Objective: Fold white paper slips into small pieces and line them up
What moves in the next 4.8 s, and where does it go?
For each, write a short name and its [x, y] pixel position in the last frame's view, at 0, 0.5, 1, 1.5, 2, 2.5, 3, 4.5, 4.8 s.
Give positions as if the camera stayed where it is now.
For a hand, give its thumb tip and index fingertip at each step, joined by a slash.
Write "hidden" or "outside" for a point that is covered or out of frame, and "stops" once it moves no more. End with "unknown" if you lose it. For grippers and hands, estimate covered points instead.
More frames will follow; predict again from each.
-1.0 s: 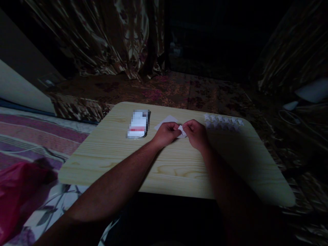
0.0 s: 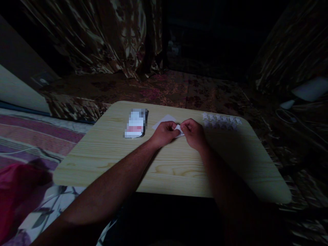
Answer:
left hand: [180, 132]/[177, 132] [180, 132]/[178, 133] [181, 133]/[179, 133] [180, 133]/[179, 133] [181, 133]/[179, 133] [179, 128]/[178, 129] [177, 125]/[175, 127] stops

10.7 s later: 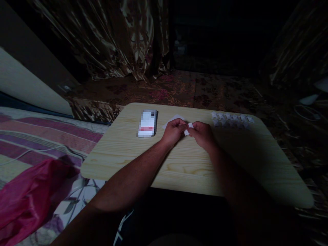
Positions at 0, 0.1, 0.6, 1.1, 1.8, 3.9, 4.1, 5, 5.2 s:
small folded white paper: [189, 128] [189, 128] [190, 127] [189, 124] [187, 120] [185, 121] [185, 119] [189, 123] [190, 123]
left hand: [188, 126]/[186, 127] [188, 125]/[185, 128] [190, 126]/[187, 128] [190, 126]/[185, 127] [190, 125]/[184, 126] [188, 125]/[183, 126] [187, 125]/[183, 125] [191, 129]/[191, 120] [191, 129]/[189, 124]
right hand: [188, 129]/[190, 131] [190, 127]/[191, 128] [193, 124]/[193, 121] [195, 122]/[196, 120] [191, 124]/[194, 124] unknown

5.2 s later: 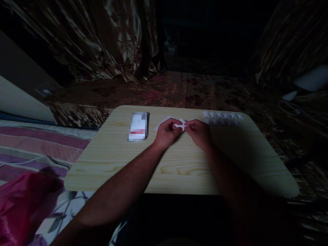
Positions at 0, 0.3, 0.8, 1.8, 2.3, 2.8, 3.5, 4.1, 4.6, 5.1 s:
right hand: [186, 127]/[185, 126] [186, 128]/[185, 127] [187, 129]/[185, 128] [187, 130]/[184, 129] [186, 131]/[183, 132] [186, 131]/[183, 132] [185, 128]/[186, 130] stops

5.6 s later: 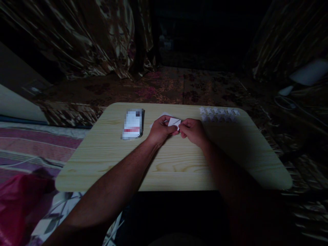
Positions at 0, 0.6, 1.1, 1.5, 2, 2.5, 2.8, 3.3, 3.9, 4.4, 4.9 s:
left hand: [180, 128]/[174, 121] [179, 127]/[174, 119] [180, 128]/[173, 119] [180, 128]/[173, 119] [181, 130]/[174, 120] [182, 130]/[176, 119] [180, 126]/[176, 122] [181, 127]/[176, 129] [181, 130]/[177, 131] [182, 130]/[176, 132] [182, 131]/[179, 132]

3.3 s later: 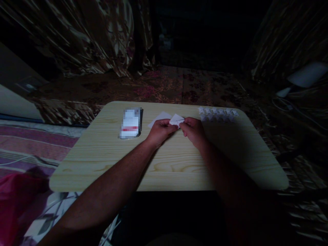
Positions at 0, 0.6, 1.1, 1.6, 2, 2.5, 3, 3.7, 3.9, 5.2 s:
right hand: [180, 125]/[184, 128] [179, 126]/[181, 128] [179, 125]/[179, 126] [180, 126]/[179, 126] [178, 125]/[177, 126] [177, 124]/[176, 125] [178, 123]/[178, 125] [178, 124]/[178, 125] [178, 123]/[178, 125] [177, 123]/[181, 126]

